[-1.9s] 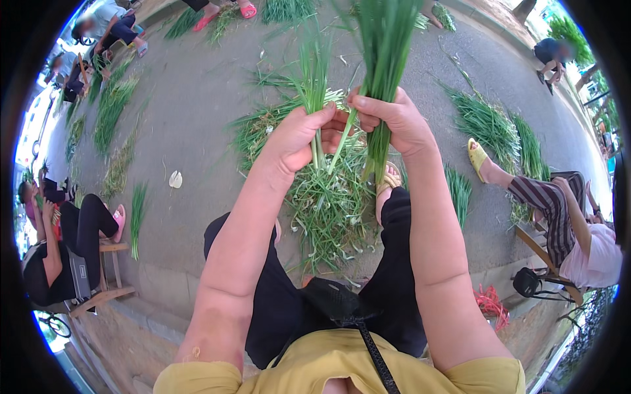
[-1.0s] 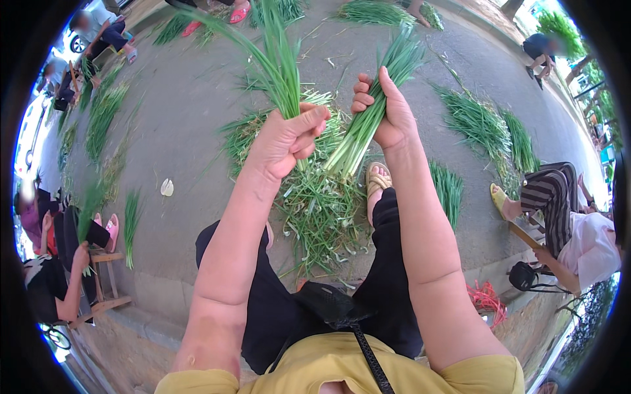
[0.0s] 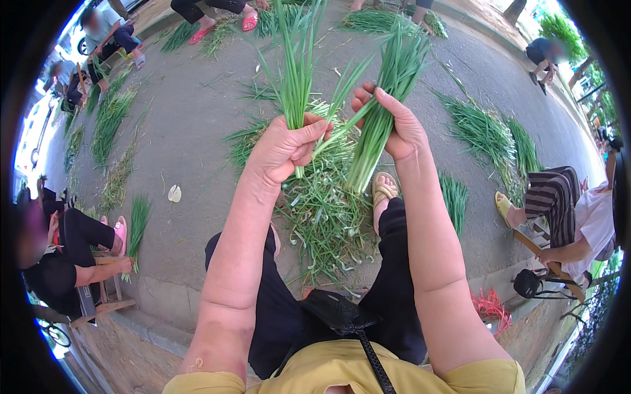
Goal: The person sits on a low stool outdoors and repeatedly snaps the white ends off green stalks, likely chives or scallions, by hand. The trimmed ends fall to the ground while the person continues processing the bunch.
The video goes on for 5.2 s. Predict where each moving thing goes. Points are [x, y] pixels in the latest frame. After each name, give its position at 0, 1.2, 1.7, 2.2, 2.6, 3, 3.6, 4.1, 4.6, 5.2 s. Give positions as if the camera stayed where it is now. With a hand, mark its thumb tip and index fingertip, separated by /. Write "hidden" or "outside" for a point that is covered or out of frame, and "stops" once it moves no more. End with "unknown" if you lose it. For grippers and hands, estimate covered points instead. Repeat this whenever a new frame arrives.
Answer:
small bunch of light green chives: [295, 98] [305, 103] [310, 103] [294, 100] [296, 104] [303, 105] [306, 103] [307, 105] [304, 106] [294, 105]
large bunch of dark green chives: [385, 106] [380, 98] [378, 101] [390, 98] [400, 96] [380, 96] [373, 98] [369, 97] [374, 99] [379, 97]
left hand: [323, 121]/[327, 126] [329, 125]/[332, 129] [334, 131]/[329, 130] [318, 121]/[315, 123] [321, 136]/[315, 135] [333, 126]/[334, 128] [329, 126]/[332, 129] [331, 128]/[328, 128] [332, 129]/[329, 130] [322, 122]/[319, 124]
right hand: [379, 90]/[367, 86] [355, 100]/[361, 104] [354, 105]/[358, 104] [370, 94]/[367, 88] [385, 94]/[375, 87] [355, 101]/[344, 93] [344, 104]/[340, 104] [338, 111]/[343, 111] [344, 105]/[347, 106] [350, 99]/[354, 103]

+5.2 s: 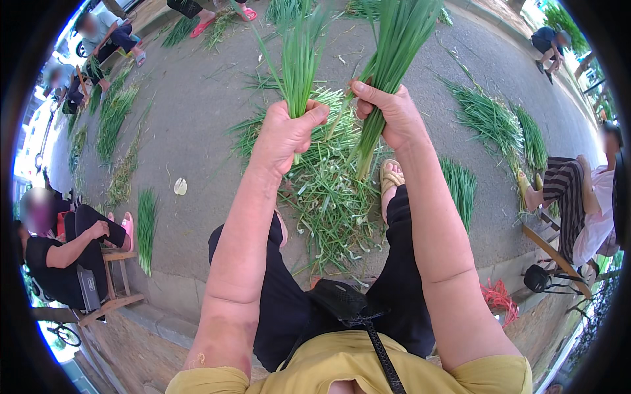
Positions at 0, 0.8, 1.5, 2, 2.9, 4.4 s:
small bunch of light green chives: [297, 91] [300, 91] [307, 94] [319, 97] [319, 99] [301, 94]
left hand: [326, 107]/[323, 110] [324, 109]/[320, 110] [335, 120]/[330, 121] [340, 124]/[338, 126] [346, 127]/[339, 129] [325, 128]/[319, 120]
right hand: [355, 83]/[359, 87] [352, 87]/[359, 90] [366, 77]/[374, 82] [355, 82]/[362, 87] [355, 83]/[359, 88] [373, 84]/[360, 81]

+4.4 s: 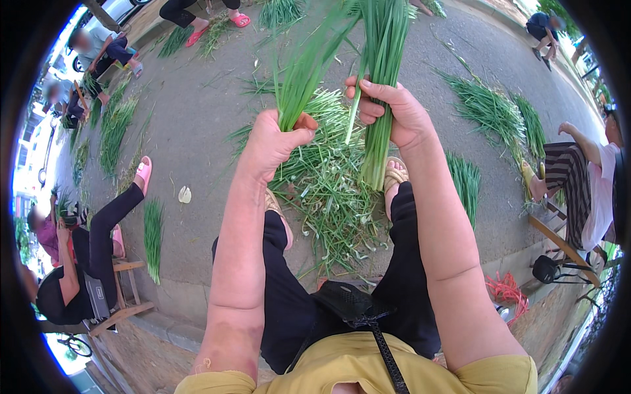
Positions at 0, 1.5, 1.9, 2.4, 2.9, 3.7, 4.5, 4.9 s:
small bunch of light green chives: [294, 98] [288, 96] [264, 88] [279, 93] [189, 110] [171, 126] [308, 99] [324, 100]
large bunch of dark green chives: [382, 84] [349, 91] [364, 77] [360, 78] [301, 131] [338, 120] [383, 89] [380, 93]
left hand: [320, 131]/[313, 123] [309, 109]/[313, 95] [288, 99]/[297, 101] [307, 106]/[306, 105] [202, 102]/[207, 99] [191, 113]/[194, 111] [338, 117]/[338, 120] [358, 133]/[348, 125]
right hand: [364, 83]/[351, 81] [327, 114]/[323, 111] [338, 92]/[335, 96] [336, 102]/[335, 101] [330, 171]/[329, 157] [333, 148]/[336, 144] [388, 54]/[374, 61] [375, 59]/[367, 75]

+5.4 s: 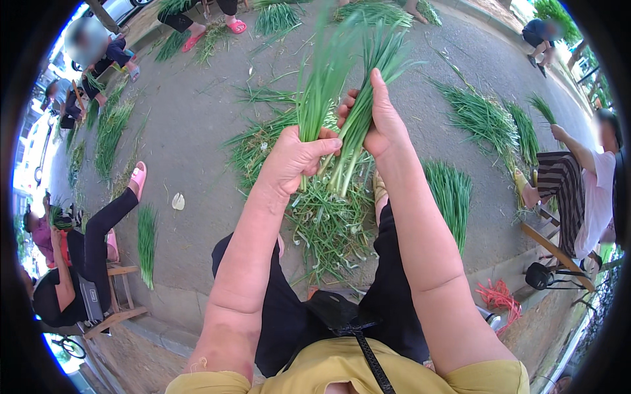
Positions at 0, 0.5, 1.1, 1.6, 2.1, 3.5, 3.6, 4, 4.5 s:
small bunch of light green chives: [312, 112] [274, 105] [280, 104] [277, 106] [271, 105] [249, 100] [249, 100] [245, 102] [260, 103]
large bunch of dark green chives: [362, 110] [369, 91] [349, 94] [344, 99] [341, 99] [325, 110] [325, 111] [328, 110] [330, 110]
left hand: [339, 142]/[334, 139] [306, 123]/[304, 117] [306, 117]/[309, 118] [302, 119]/[305, 119] [300, 114]/[301, 116] [280, 105]/[276, 106] [280, 108]/[276, 108] [280, 109]/[274, 107] [292, 117]/[289, 116]
right hand: [374, 71]/[353, 94] [346, 85]/[341, 90] [320, 103]/[323, 107] [317, 106]/[317, 108] [315, 107]/[314, 110] [301, 131]/[297, 132] [301, 132]/[297, 130] [301, 129]/[299, 126] [302, 126]/[304, 123]

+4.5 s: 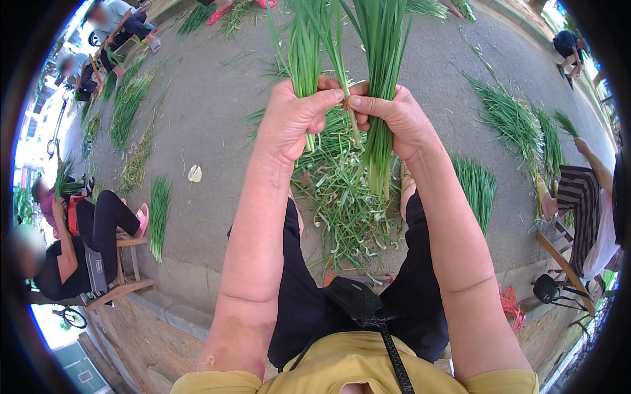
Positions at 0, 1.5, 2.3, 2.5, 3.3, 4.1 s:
right hand: [350, 98]/[350, 96] [347, 97]/[346, 97] [356, 89]/[354, 97] [357, 87]/[353, 94] [343, 112]/[347, 109] [346, 101]/[348, 96]

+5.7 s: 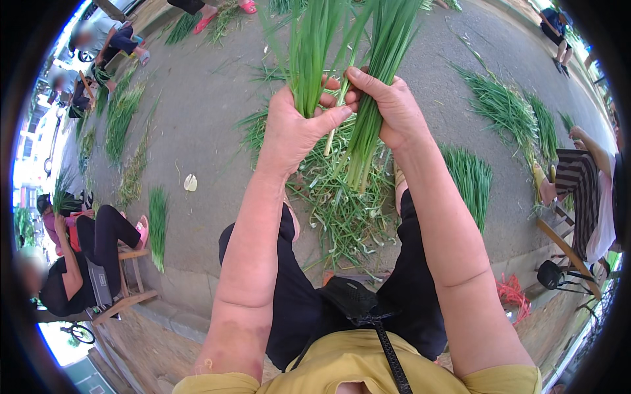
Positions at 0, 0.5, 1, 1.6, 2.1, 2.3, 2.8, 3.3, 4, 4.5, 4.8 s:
small bunch of light green chives: [307, 87] [306, 84] [291, 81] [294, 79] [307, 79] [307, 79] [272, 73] [301, 79] [290, 78] [285, 78] [306, 81]
large bunch of dark green chives: [377, 87] [376, 86] [379, 83] [386, 80] [382, 74] [383, 76] [394, 74] [381, 74] [379, 79] [377, 83] [374, 82]
left hand: [346, 106]/[334, 93] [346, 102]/[335, 94] [334, 98]/[329, 87] [325, 90]/[325, 97] [333, 95]/[328, 98] [330, 94]/[329, 97] [303, 84]/[302, 87] [335, 96]/[332, 96] [324, 92]/[325, 90] [321, 86]/[319, 81] [331, 97]/[330, 100]
right hand: [353, 70]/[351, 77] [353, 70]/[349, 76] [355, 68]/[350, 76] [363, 65]/[359, 72] [350, 70]/[350, 75] [355, 67]/[353, 72] [370, 63]/[363, 66] [352, 73]/[349, 77] [353, 70]/[347, 71] [352, 73]/[345, 68] [346, 78]/[337, 74]

